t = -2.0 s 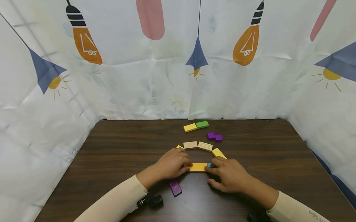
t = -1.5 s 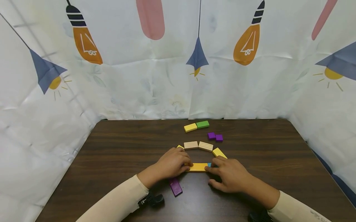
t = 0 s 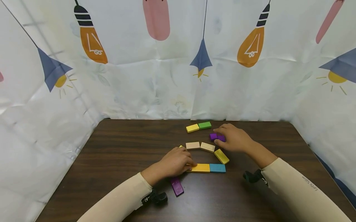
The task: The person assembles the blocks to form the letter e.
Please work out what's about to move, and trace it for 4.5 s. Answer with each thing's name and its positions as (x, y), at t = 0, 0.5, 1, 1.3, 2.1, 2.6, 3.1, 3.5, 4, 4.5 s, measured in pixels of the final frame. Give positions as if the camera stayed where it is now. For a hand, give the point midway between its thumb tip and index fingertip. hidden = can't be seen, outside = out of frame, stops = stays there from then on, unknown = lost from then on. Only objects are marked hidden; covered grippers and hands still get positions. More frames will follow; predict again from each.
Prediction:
green rectangular block: (205, 125) (205, 125) (205, 125) (204, 126) (208, 124) (213, 129) (215, 142) (213, 156) (210, 169) (204, 181)
right hand: (210, 138) (207, 129) (205, 125) (202, 124) (206, 125) (211, 131) (214, 147) (212, 160) (208, 173) (202, 185)

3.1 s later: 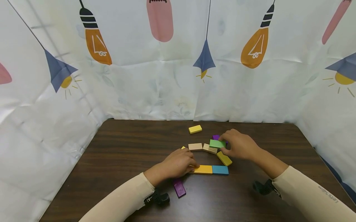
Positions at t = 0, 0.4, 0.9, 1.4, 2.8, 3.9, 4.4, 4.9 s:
green rectangular block: (217, 144) (216, 157) (212, 170) (206, 182) (195, 199) stops
right hand: (217, 148) (215, 161) (211, 174) (205, 186) (192, 206) (190, 209) (191, 201) (198, 161)

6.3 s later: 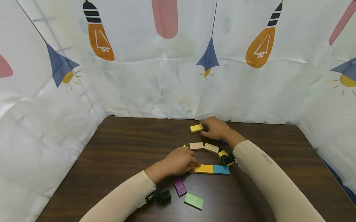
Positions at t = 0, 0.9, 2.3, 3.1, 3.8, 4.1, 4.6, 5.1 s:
yellow rectangular block: (197, 128) (198, 130) (213, 153) (218, 171) (215, 190) (215, 198) (215, 203) (215, 204)
right hand: (195, 129) (194, 132) (211, 157) (216, 175) (213, 194) (212, 202) (211, 208) (211, 208)

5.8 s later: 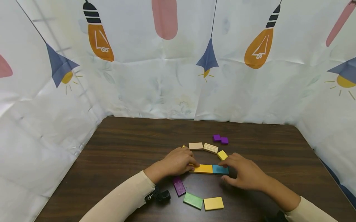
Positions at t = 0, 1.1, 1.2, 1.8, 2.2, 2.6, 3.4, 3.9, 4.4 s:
small purple square block: (225, 141) (225, 141) (225, 141) (226, 140) (229, 144) (232, 152) (233, 169) (232, 181) (229, 191)
right hand: (216, 174) (221, 142) (221, 141) (222, 142) (226, 146) (229, 155) (230, 172) (228, 183) (225, 194)

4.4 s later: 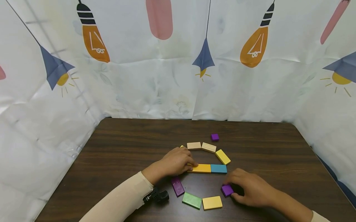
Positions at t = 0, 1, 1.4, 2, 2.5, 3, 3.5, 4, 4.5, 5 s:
small purple square block: (227, 191) (226, 198) stops
small purple square block: (215, 137) (215, 137) (215, 137) (215, 137) (215, 137) (215, 137) (216, 138) (221, 144) (224, 153) (230, 165)
right hand: (223, 193) (221, 201) (221, 191) (222, 154) (216, 141) (212, 138) (214, 140) (219, 146) (222, 155) (228, 167)

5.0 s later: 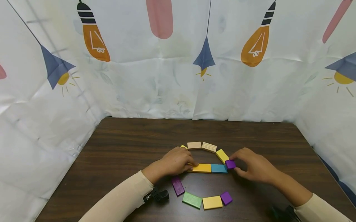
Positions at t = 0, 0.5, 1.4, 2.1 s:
small purple square block: (230, 165) (232, 176) (233, 191) (233, 193)
right hand: (229, 167) (230, 178) (230, 194) unknown

